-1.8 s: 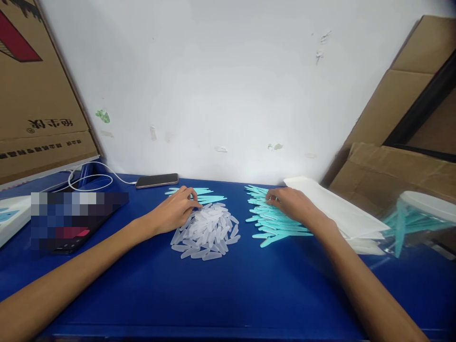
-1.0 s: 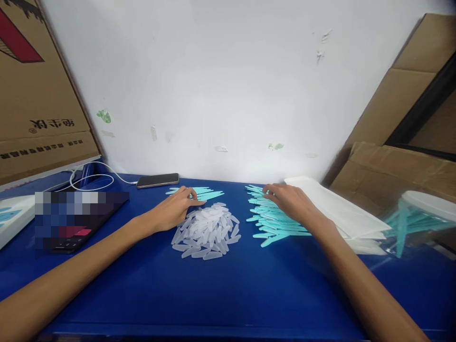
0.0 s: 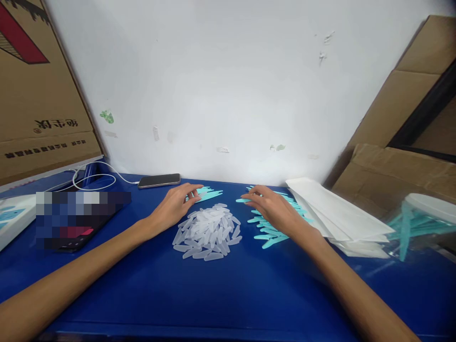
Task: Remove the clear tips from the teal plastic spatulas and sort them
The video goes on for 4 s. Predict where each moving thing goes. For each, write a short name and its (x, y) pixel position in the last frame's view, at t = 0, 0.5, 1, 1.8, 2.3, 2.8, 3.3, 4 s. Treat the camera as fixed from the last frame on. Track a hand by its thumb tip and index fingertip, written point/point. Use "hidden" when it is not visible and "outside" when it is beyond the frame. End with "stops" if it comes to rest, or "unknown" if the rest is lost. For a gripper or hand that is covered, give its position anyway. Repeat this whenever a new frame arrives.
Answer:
teal plastic spatula: (248, 200) (229, 207) (223, 208) (207, 190) hidden hidden hidden hidden
clear plastic tip: (200, 192) (214, 202) (209, 205) hidden hidden hidden hidden hidden
left hand: (201, 196)/(204, 188) (215, 203)/(213, 201) (218, 208)/(215, 208) (195, 194)/(197, 192) (194, 199)/(196, 198) (202, 209)/(206, 208) stops
right hand: (252, 202)/(242, 197) (243, 210)/(225, 203) (229, 216)/(222, 199) (268, 196)/(267, 194) (276, 200)/(274, 202) (276, 197)/(276, 199) (265, 193)/(264, 191) (260, 195)/(259, 193)

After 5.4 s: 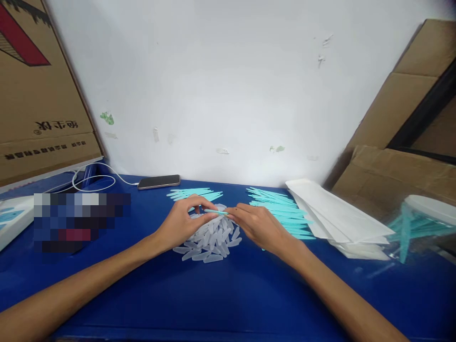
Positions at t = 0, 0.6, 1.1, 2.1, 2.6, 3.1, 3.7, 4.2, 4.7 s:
teal plastic spatula: (220, 213) (202, 188) hidden hidden hidden hidden hidden hidden hidden
teal plastic spatula: hidden hidden hidden hidden (260, 193) (253, 195) (227, 215) stops
clear plastic tip: hidden hidden hidden hidden hidden (208, 209) (216, 216) stops
left hand: (219, 215)/(219, 213) (190, 194)/(190, 193) (197, 207)/(198, 209) (200, 204)/(200, 203) (204, 209)/(207, 206) (208, 213)/(212, 209) (214, 221)/(223, 212) (212, 217)/(220, 210) (211, 215)/(218, 211)
right hand: (231, 219)/(225, 214) (266, 201)/(266, 197) (267, 202)/(268, 203) (265, 196)/(268, 200) (266, 197)/(263, 199) (254, 195)/(256, 196) (232, 217)/(236, 219) (236, 214)/(235, 211) (231, 217)/(230, 213)

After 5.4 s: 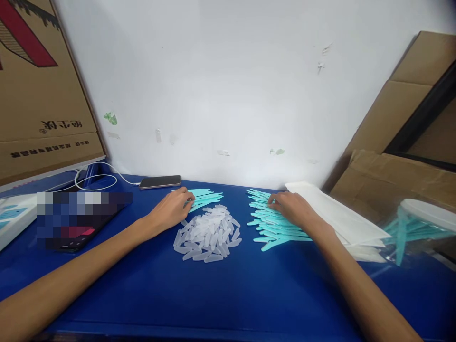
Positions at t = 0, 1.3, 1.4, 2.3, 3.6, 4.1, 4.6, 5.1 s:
teal plastic spatula: hidden hidden hidden (232, 205) (222, 207) (204, 197) hidden hidden
left hand: (193, 202)/(195, 204) (201, 195)/(205, 191) (204, 197)/(205, 193) (209, 199)/(208, 202) (213, 207)/(214, 208) (195, 201)/(193, 204) (201, 208)/(200, 203) (198, 204)/(199, 203)
right hand: (271, 204)/(271, 205) (271, 204)/(271, 207) (271, 204)/(272, 208) (240, 209)/(236, 205) (231, 215)/(228, 204) (264, 193)/(261, 191) (259, 202)/(259, 203) (266, 205)/(267, 205)

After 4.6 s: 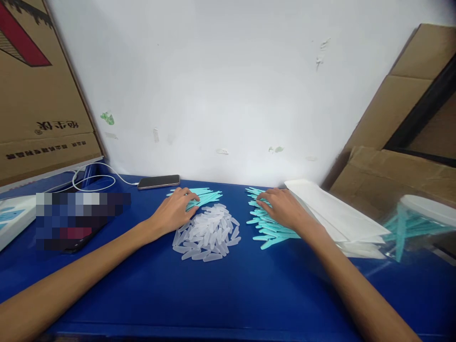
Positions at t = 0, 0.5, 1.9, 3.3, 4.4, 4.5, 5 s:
teal plastic spatula: hidden hidden (259, 195) (234, 211) (233, 206) (233, 205) (227, 211)
left hand: (199, 207)/(199, 202) (197, 203)/(198, 202) (198, 208)/(202, 208) (208, 208)/(212, 205) (208, 205)/(211, 203) (208, 202)/(209, 201) (217, 209)/(215, 208)
right hand: (258, 200)/(259, 201) (265, 203)/(266, 204) (258, 198)/(255, 194) (237, 213)/(230, 206) (237, 212)/(230, 200) (237, 210)/(231, 203) (233, 215)/(232, 217)

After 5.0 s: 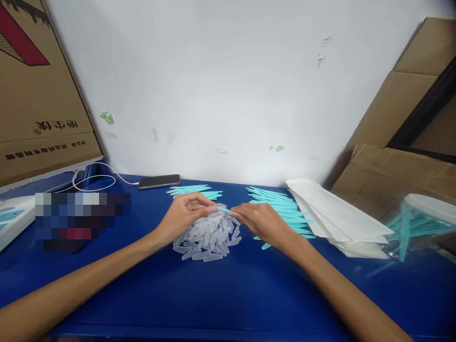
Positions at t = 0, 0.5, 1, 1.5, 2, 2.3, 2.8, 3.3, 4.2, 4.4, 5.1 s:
teal plastic spatula: (227, 211) (227, 210) (224, 207) (201, 193) hidden hidden hidden hidden hidden hidden hidden
teal plastic spatula: hidden hidden hidden hidden hidden hidden (275, 197) (242, 197) (218, 217) (224, 195) (202, 194)
clear plastic tip: hidden hidden hidden hidden hidden (206, 208) (205, 201) (205, 194) (206, 216) (207, 199) hidden
left hand: (217, 209)/(215, 208) (215, 207)/(212, 208) (210, 209)/(218, 206) (190, 198)/(192, 199) (203, 208)/(210, 209) (204, 210)/(208, 211) (200, 205)/(200, 206) (208, 200)/(209, 195) (218, 219)/(221, 215) (206, 204)/(208, 200) (200, 203)/(201, 202)
right hand: (233, 215)/(232, 217) (236, 212)/(238, 216) (239, 205)/(237, 205) (273, 203)/(270, 199) (276, 204)/(275, 206) (278, 203)/(275, 205) (279, 200)/(278, 202) (249, 201)/(246, 197) (227, 220)/(223, 215) (245, 199)/(243, 192) (275, 209)/(277, 207)

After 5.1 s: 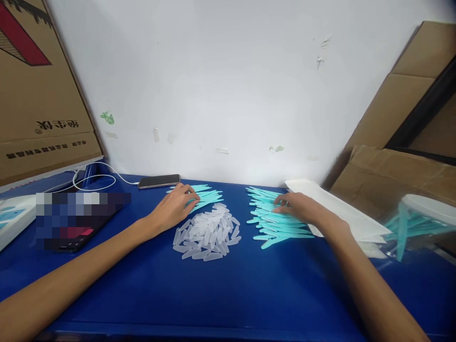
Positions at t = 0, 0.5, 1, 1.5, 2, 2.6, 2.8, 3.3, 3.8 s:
teal plastic spatula: hidden hidden (271, 194) (269, 193) (238, 200) (235, 200) (236, 202) (233, 196) (203, 189)
left hand: (200, 202)/(201, 202) (202, 208)/(207, 209) (222, 202)/(224, 201) (226, 197)/(225, 198) (222, 190)/(219, 191) (226, 196)/(222, 199) (230, 202)/(225, 205) (218, 193)/(220, 196) (202, 194)/(202, 199)
right hand: (275, 209)/(276, 207) (279, 205)/(277, 205) (275, 197)/(274, 197) (273, 195)/(271, 193) (241, 204)/(236, 198) (241, 203)/(237, 198) (240, 206)/(233, 193) (243, 201)/(243, 178) (275, 208)/(273, 205)

